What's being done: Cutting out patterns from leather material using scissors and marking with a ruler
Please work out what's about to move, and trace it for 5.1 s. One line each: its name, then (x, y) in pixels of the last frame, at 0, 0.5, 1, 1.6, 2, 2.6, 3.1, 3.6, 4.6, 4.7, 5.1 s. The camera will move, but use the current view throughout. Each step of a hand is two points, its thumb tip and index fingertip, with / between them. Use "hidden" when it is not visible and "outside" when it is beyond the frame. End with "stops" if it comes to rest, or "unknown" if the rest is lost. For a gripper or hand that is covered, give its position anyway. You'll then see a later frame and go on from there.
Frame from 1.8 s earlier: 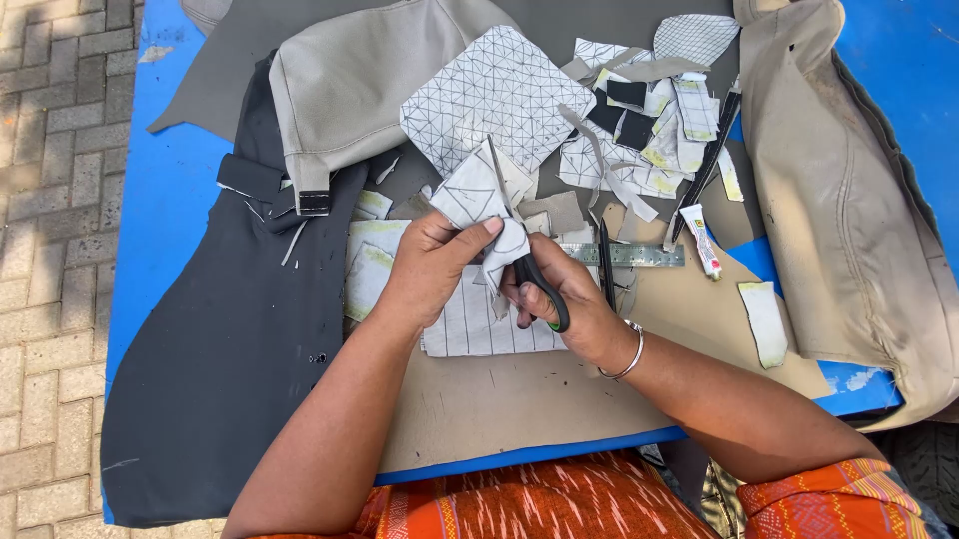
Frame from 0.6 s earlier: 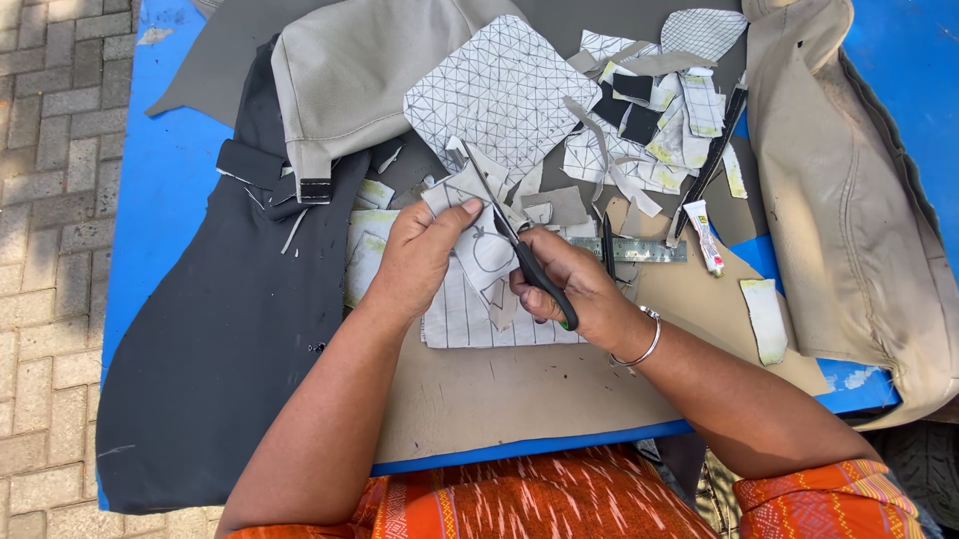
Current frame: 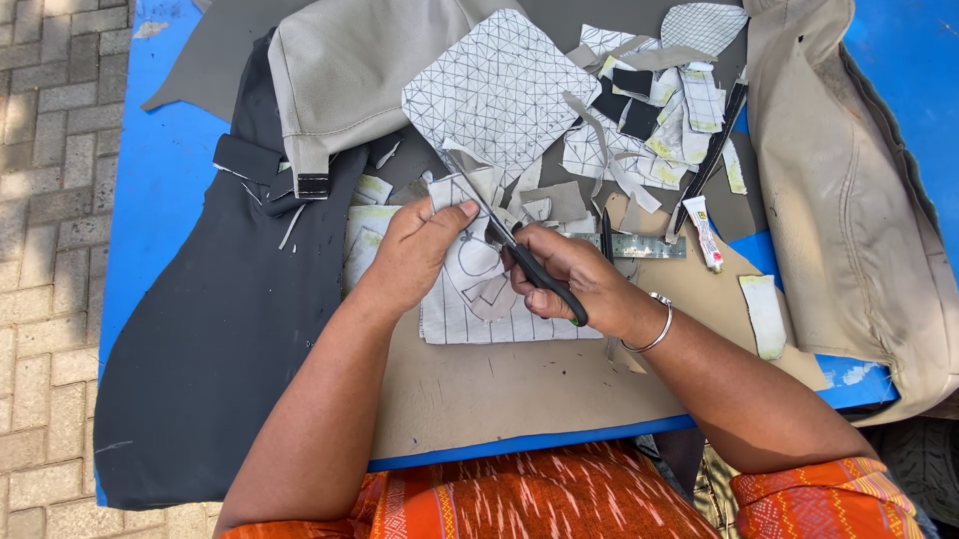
black-handled scissors: (511, 244) (517, 236) (513, 244) (512, 244) (516, 242) (515, 240) (512, 240) (513, 239) (500, 283) (505, 260) (528, 214)
white leather piece with drawn shapes: (469, 229) (472, 223) (467, 232) (469, 235) (469, 232) (470, 229) (469, 235) (472, 238) (378, 146) (370, 137) (357, 120)
left hand: (469, 207)/(483, 222) (460, 195)/(477, 193) (462, 205)/(476, 220) (469, 205)/(480, 221) (468, 205)/(479, 217) (468, 205)/(482, 214) (470, 212)/(485, 219) (481, 212)/(492, 230) (376, 154)/(355, 121) (359, 140)/(347, 112) (385, 142)/(358, 109)
right hand: (522, 297)/(508, 269) (523, 286)/(511, 258) (522, 290)/(506, 265) (518, 292)/(505, 264) (523, 293)/(511, 263) (525, 286)/(509, 262) (519, 290)/(508, 263) (522, 287)/(508, 259) (514, 342)/(503, 289) (518, 317)/(510, 268) (530, 272)/(513, 228)

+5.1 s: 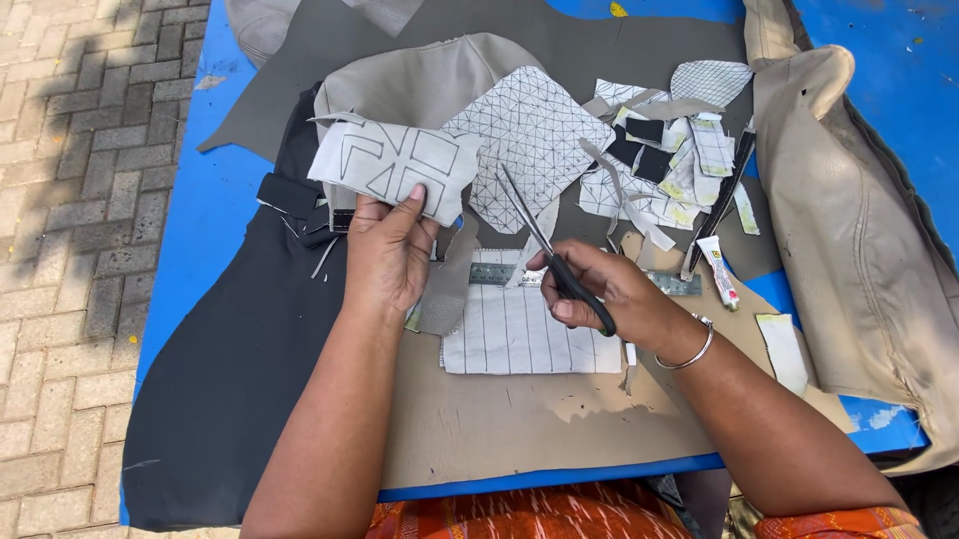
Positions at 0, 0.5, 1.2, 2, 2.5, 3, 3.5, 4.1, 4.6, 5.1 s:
black-handled scissors: (550, 255) (539, 265) (532, 273) (531, 278) stops
white leather piece with drawn shapes: (396, 168) (455, 194) (478, 202) (482, 216) (483, 218) (484, 219) (493, 222) (489, 220) (500, 230) (494, 235)
left hand: (419, 187)/(396, 159) (486, 222)/(458, 185) (486, 230)/(473, 202) (490, 229)/(455, 187) (490, 239)/(458, 193) (495, 248)/(465, 200) (504, 256)/(479, 201) (502, 261)/(480, 206) (510, 269)/(492, 209) (511, 274)/(499, 217)
right hand: (552, 309)/(535, 267) (540, 318)/(524, 283) (534, 329)/(520, 289) (535, 330)/(520, 299) (535, 330)/(522, 302) (534, 338)/(521, 307) (532, 334)/(521, 306) stops

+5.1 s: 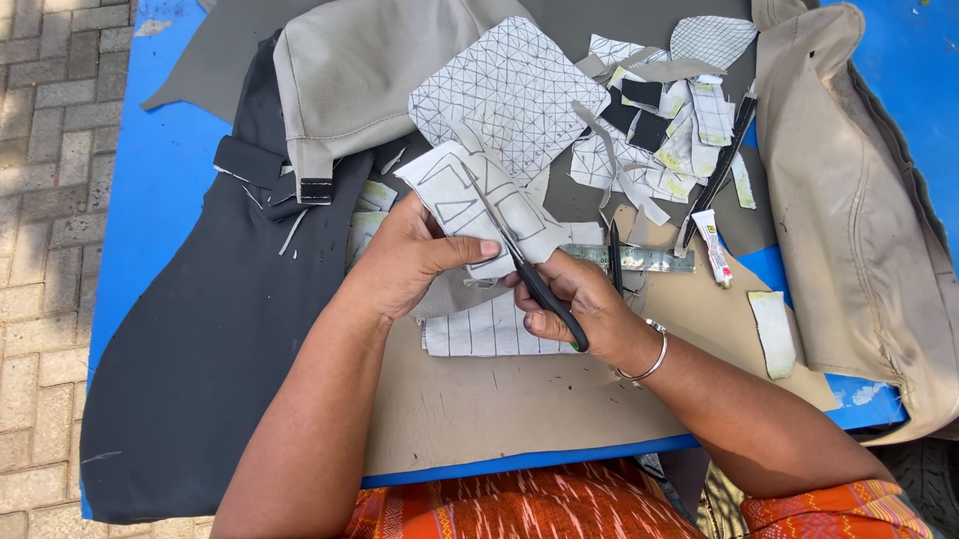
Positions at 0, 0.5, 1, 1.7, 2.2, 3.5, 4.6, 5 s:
black-handled scissors: (518, 259) (522, 261) (521, 263) (524, 259) (521, 260) (530, 243) (503, 273) (491, 232)
white leather piece with drawn shapes: (479, 207) (479, 203) (481, 205) (479, 200) (477, 205) (451, 178) (444, 165) (416, 170)
left hand: (498, 250)/(485, 186) (488, 230)/(471, 176) (489, 230)/(472, 182) (498, 236)/(476, 167) (495, 239)/(474, 165) (455, 178)/(444, 151) (464, 174)/(435, 153) (447, 163)/(418, 142)
right hand: (520, 311)/(507, 279) (517, 319)/(504, 280) (515, 312)/(517, 298) (516, 303)/(510, 291) (517, 303)/(518, 298) (509, 297)/(508, 244) (485, 326)/(484, 281) (464, 281)/(473, 246)

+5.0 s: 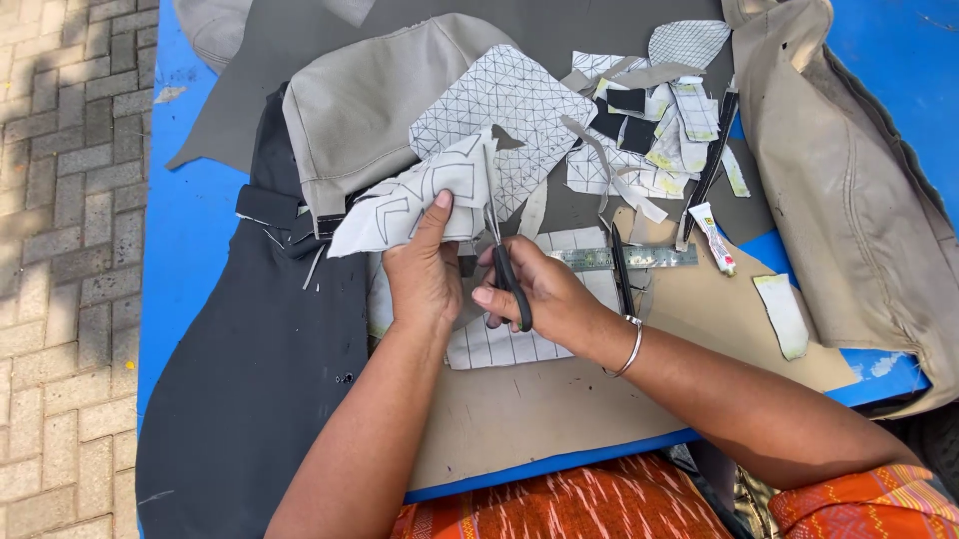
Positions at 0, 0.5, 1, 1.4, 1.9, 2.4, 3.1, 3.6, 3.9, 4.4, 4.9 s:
black-handled scissors: (499, 249) (493, 253) (499, 269) (490, 244) (491, 226) (495, 232) (502, 230) (495, 235) (497, 235) (496, 236) (490, 243)
white leather piece with drawn shapes: (424, 199) (431, 193) (438, 191) (425, 187) (431, 195) (435, 199) (443, 203) (442, 199) stops
left hand: (452, 190)/(423, 174) (460, 190)/(438, 175) (468, 193)/(443, 179) (453, 189)/(426, 176) (468, 198)/(444, 188) (461, 216)/(455, 218) (466, 193)/(470, 213) (465, 201)/(466, 221) (463, 199)/(467, 223) (466, 197)/(470, 227) (457, 197)/(469, 224)
right hand: (479, 297)/(483, 263) (478, 319)/(475, 261) (505, 338)/(464, 255) (485, 294)/(475, 245) (489, 264)/(475, 234) (491, 266)/(475, 234) (498, 255)/(481, 237) (489, 270)/(476, 241) (492, 270)/(479, 238) (494, 272)/(481, 241) (482, 285)/(473, 242)

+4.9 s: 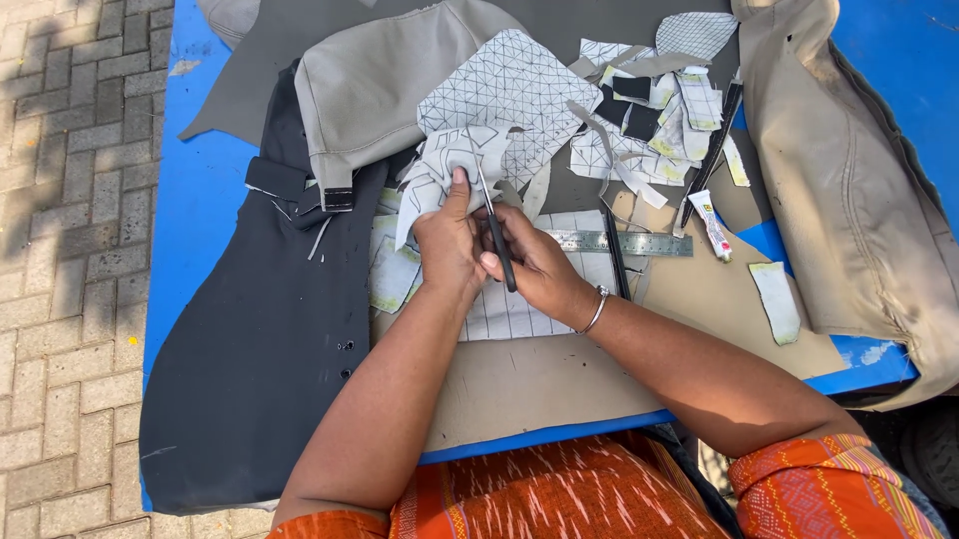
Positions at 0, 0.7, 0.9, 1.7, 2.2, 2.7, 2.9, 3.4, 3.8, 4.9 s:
black-handled scissors: (491, 214) (491, 215) (496, 212) (500, 208) (505, 205) (510, 203) (513, 202) (516, 199) (529, 198) (537, 195)
white leather piece with drawn shapes: (453, 168) (445, 161) (440, 170) (452, 172) (456, 171) (465, 170) (465, 171) (470, 168) (470, 176) (478, 175)
left hand: (462, 170)/(472, 198) (410, 164)/(466, 182) (449, 159)/(461, 195) (481, 171)/(484, 211) (491, 171)/(490, 210) (498, 175)/(498, 208) (499, 173)/(496, 203) (502, 178)/(499, 199) (516, 185)/(512, 212) (520, 191)/(514, 211)
right hand: (483, 253)/(476, 213) (486, 250)/(476, 224) (490, 245)/(480, 216) (499, 242)/(483, 215) (496, 240)/(488, 211) (503, 237)/(494, 216) (506, 231)/(498, 215) (508, 232)/(503, 213) (523, 220)/(508, 209) (530, 220)/(516, 210)

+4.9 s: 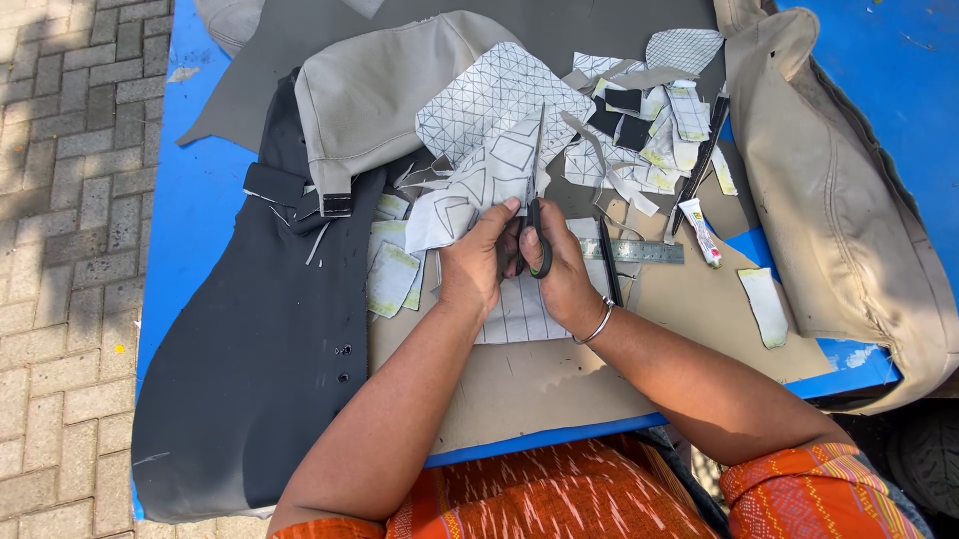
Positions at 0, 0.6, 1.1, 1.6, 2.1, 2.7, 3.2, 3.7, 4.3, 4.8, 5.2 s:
black-handled scissors: (533, 202) (518, 206) (499, 226) (505, 219) (503, 220) (510, 219) (509, 221) (548, 172) (539, 182) (545, 217) (549, 212)
white leather piece with drawn shapes: (475, 183) (458, 185) (431, 189) (432, 191) (424, 185) (431, 176) (427, 174) (467, 148) (459, 166) (459, 155) (457, 157)
left hand: (516, 199)/(511, 217) (483, 199)/(470, 182) (478, 187)/(462, 183) (484, 179)/(465, 179) (487, 188)/(457, 172) (493, 186)/(467, 171) (493, 187)/(466, 167) (452, 159)/(425, 131) (368, 139)/(448, 137) (401, 130)/(428, 149) (401, 137)/(435, 127)
right hand: (527, 226)/(512, 217) (508, 243)/(503, 222) (492, 262)/(492, 234) (499, 257)/(494, 236) (500, 258)/(490, 236) (514, 257)/(494, 235) (506, 263)/(492, 239) (522, 215)/(542, 171) (559, 240)/(550, 172) (564, 254)/(568, 178) (571, 237)/(571, 182)

